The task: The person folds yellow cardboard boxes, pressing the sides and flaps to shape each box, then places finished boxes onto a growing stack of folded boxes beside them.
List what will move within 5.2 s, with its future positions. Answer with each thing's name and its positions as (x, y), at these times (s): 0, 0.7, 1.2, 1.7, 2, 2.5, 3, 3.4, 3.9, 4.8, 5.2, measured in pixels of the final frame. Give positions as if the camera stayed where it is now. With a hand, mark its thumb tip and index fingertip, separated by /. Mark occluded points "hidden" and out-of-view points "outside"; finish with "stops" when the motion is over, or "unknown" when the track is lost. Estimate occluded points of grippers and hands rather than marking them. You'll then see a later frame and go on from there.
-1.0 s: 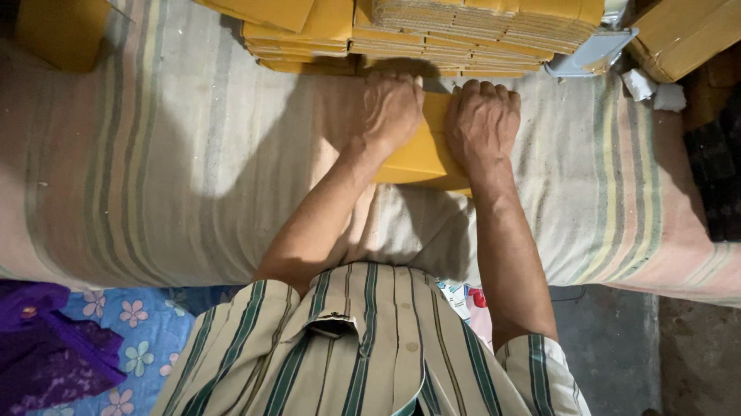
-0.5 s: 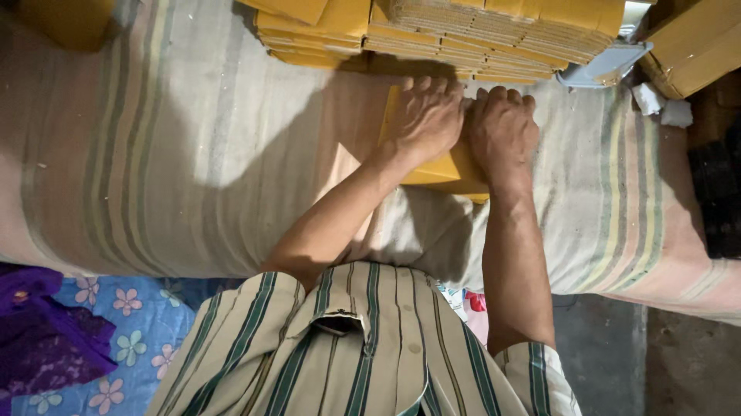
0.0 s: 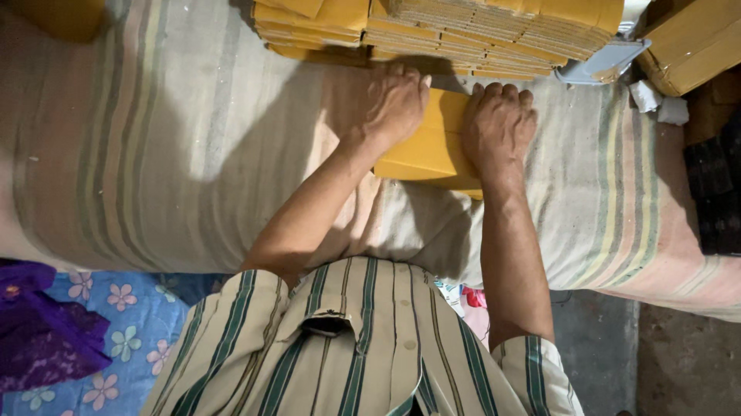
left hand: (430, 81)/(418, 86) (397, 107)/(388, 64) (407, 108)/(404, 67) (455, 98)/(438, 81) (429, 93)/(416, 78) (425, 92)/(412, 58) (420, 102)/(408, 59) (438, 125)/(430, 76) (437, 138)/(430, 92) (437, 113)/(436, 79) (439, 89)/(436, 95)
right hand: (477, 89)/(487, 100) (407, 84)/(421, 72) (449, 92)/(462, 83) (483, 95)/(504, 101) (474, 106)/(490, 94) (481, 107)/(506, 78) (480, 118)/(513, 82) (457, 125)/(490, 89) (442, 147)/(459, 106) (471, 82)/(483, 92) (469, 72)/(484, 91)

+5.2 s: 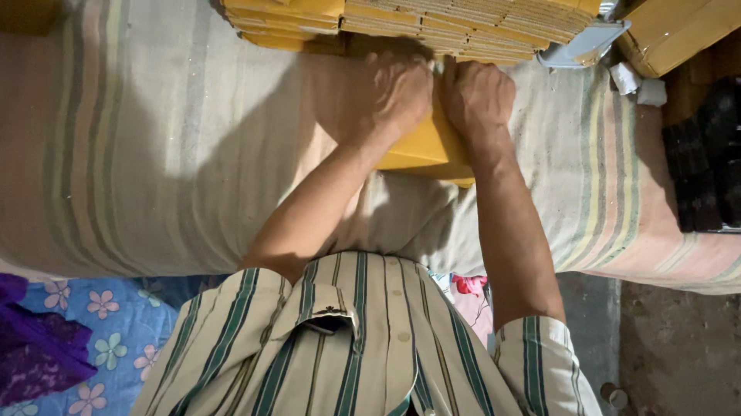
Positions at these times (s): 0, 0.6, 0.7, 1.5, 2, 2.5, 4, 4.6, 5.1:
left hand: (421, 75)/(418, 82) (420, 64)/(409, 89) (423, 69)/(416, 74) (423, 68)/(409, 75) (425, 68)/(409, 77) (429, 77)/(405, 79) (415, 123)/(416, 86) (418, 112)/(409, 74) (413, 115)/(407, 74)
right hand: (450, 58)/(466, 77) (466, 62)/(473, 86) (452, 70)/(462, 85) (460, 66)/(468, 85) (444, 73)/(478, 82) (452, 87)/(480, 95) (473, 113)/(494, 83) (454, 114)/(491, 89) (458, 111)/(492, 87)

